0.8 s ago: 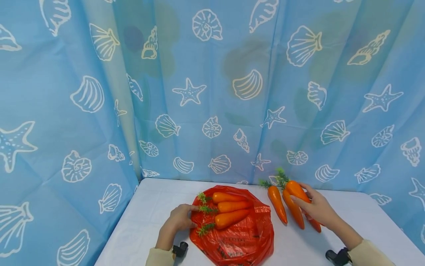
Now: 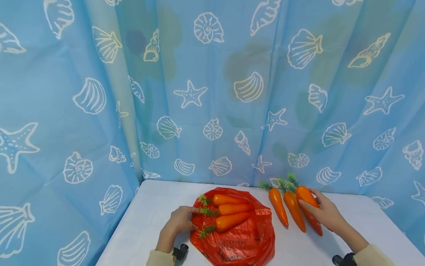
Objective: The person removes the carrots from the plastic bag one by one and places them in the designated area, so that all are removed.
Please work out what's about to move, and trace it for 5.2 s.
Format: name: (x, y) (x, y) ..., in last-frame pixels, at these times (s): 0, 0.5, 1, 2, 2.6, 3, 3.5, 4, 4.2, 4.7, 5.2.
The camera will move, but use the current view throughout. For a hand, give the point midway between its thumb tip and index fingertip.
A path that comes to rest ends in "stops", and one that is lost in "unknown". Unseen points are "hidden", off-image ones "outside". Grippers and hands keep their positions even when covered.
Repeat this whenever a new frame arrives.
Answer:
orange carrot with green top: (311, 204) (312, 203) (318, 204) (321, 205) (321, 210) (321, 210) (321, 212) (320, 214) stops
right hand: (302, 193) (306, 194) (312, 194) (317, 197) (318, 202) (318, 205) (319, 205) (322, 209) (323, 208) (324, 201) (320, 186)

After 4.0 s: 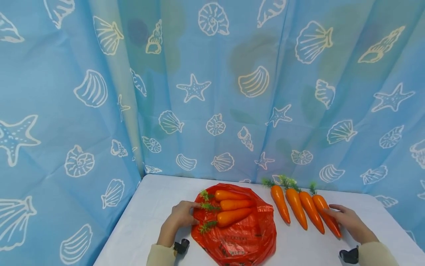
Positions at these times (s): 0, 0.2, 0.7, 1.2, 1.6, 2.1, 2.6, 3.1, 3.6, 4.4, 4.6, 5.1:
right hand: (325, 206) (325, 206) (326, 199) (324, 184) (310, 184) (290, 182) (275, 184) (261, 189) (251, 191) (238, 194) (236, 195) (234, 204)

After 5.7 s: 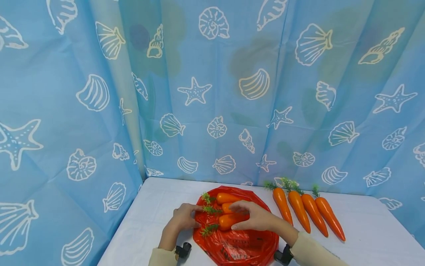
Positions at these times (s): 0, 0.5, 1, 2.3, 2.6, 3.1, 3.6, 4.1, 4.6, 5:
orange carrot with green top: (234, 220) (234, 220) (235, 221) (238, 228) (238, 229) (239, 226) (240, 223) (242, 222) (241, 219) (239, 214)
right hand: (233, 213) (232, 216) (231, 217) (231, 226) (231, 229) (232, 227) (232, 224) (232, 223) (231, 220) (229, 207)

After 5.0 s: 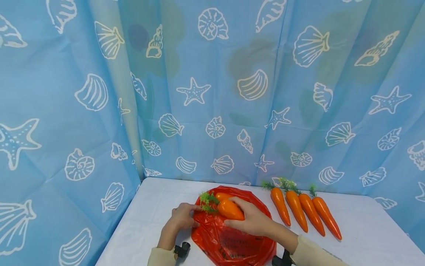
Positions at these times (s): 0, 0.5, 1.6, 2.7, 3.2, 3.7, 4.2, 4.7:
orange carrot with green top: (238, 214) (243, 203) (275, 202) (292, 214) (302, 218) (304, 224) (302, 231) (302, 234)
right hand: (227, 207) (231, 197) (261, 193) (280, 201) (296, 204) (299, 211) (298, 217) (298, 221)

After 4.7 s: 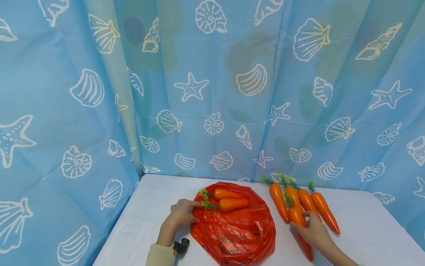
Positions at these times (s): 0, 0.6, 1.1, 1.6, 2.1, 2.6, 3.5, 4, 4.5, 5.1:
right hand: (297, 217) (295, 219) (294, 219) (295, 218) (300, 210) (303, 195) (276, 191) (258, 192) (237, 195) (230, 198)

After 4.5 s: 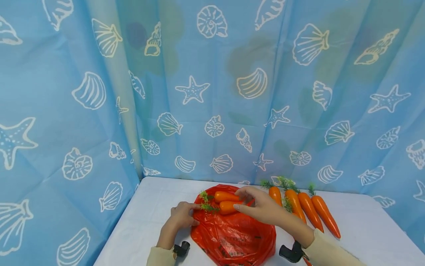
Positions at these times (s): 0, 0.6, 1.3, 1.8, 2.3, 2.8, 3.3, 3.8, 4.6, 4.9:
orange carrot with green top: (234, 207) (234, 207) (234, 207) (235, 207) (235, 210) (236, 216) (235, 220) (233, 223) (225, 219) (225, 218)
right hand: (237, 198) (230, 201) (228, 203) (229, 206) (230, 209) (231, 215) (228, 219) (225, 220) (216, 215) (217, 214)

